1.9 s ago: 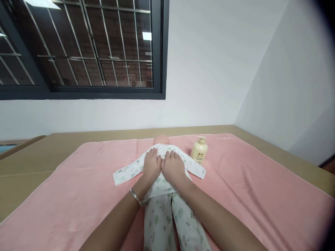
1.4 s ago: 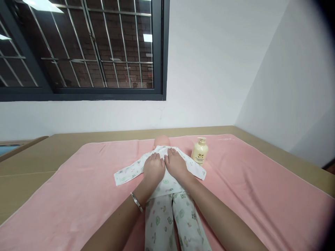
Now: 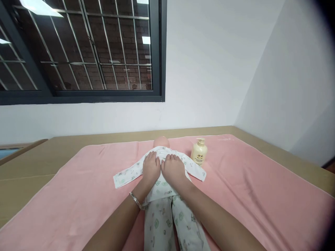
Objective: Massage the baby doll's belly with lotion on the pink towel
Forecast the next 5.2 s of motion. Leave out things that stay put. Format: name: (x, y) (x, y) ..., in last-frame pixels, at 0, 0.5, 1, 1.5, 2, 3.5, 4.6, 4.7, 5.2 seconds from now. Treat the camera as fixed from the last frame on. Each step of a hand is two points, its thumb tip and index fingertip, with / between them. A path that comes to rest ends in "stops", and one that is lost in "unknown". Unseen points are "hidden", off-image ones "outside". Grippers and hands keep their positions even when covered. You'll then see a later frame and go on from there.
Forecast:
left hand: (157, 157)/(157, 152) (159, 160)/(160, 159) (158, 157)/(156, 151) (159, 158)/(156, 152) (158, 157)/(155, 151) (176, 149)/(179, 147) (153, 142)/(171, 141) (136, 141)/(155, 140) (145, 151)/(160, 142)
right hand: (164, 160)/(168, 157) (165, 158)/(165, 154) (164, 158)/(163, 155) (163, 158)/(165, 149) (163, 157)/(165, 148) (203, 133)/(198, 127) (154, 168)/(155, 145) (137, 197)/(141, 159) (144, 219)/(160, 158)

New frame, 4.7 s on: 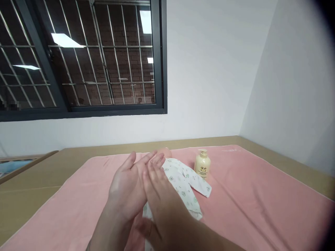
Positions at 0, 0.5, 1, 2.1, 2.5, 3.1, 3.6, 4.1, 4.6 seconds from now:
baby doll in white patterned pajamas: (171, 188) (171, 188) (171, 188) (171, 188) (165, 192) (168, 193) stops
left hand: (139, 153)/(157, 151) (147, 163)/(161, 154) (153, 171)/(165, 161) unknown
right hand: (138, 209)/(143, 171) (144, 230)/(160, 169) (158, 204)/(165, 164) (152, 194)/(159, 158) (163, 175)/(156, 166) (163, 170)/(160, 164) (164, 173)/(160, 164) (167, 172)/(168, 164) (167, 169)/(166, 161)

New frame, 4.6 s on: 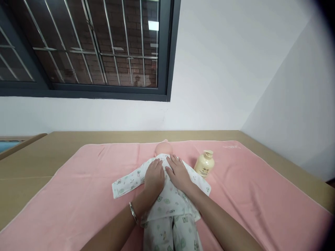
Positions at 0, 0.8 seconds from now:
baby doll in white patterned pajamas: (166, 190) (171, 195)
right hand: (167, 168)/(166, 159) outside

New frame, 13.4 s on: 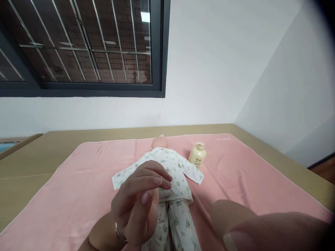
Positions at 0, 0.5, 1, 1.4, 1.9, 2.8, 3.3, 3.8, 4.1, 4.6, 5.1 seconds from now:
left hand: (149, 196)/(163, 188) (158, 175)/(170, 169) (186, 142)/(188, 139) (186, 139)/(193, 139) (178, 146)/(188, 148) (151, 150)/(168, 148) (153, 160)/(162, 147) (142, 168)/(163, 158) (117, 149)/(123, 132) (151, 151)/(154, 148) (154, 155)/(156, 151)

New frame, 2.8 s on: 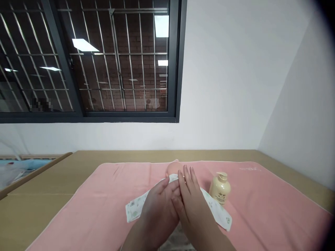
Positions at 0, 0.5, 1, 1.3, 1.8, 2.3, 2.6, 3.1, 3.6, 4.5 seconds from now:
baby doll in white patterned pajamas: (177, 209) (177, 209) (177, 209) (177, 209) (181, 215) stops
left hand: (175, 177)/(192, 176) (177, 189)/(185, 174) (168, 197)/(188, 187) (146, 173)/(149, 157) (170, 177)/(172, 173) (172, 182)/(174, 178) (174, 185)/(175, 179) (174, 188)/(171, 180) (176, 189)/(175, 181) (173, 187)/(172, 181)
right hand: (175, 195)/(179, 170) (180, 219)/(183, 184) (176, 245)/(175, 191) outside/(158, 202) (178, 194)/(171, 186) (179, 191)/(175, 180) (178, 202)/(175, 185) (183, 186)/(182, 178) stops

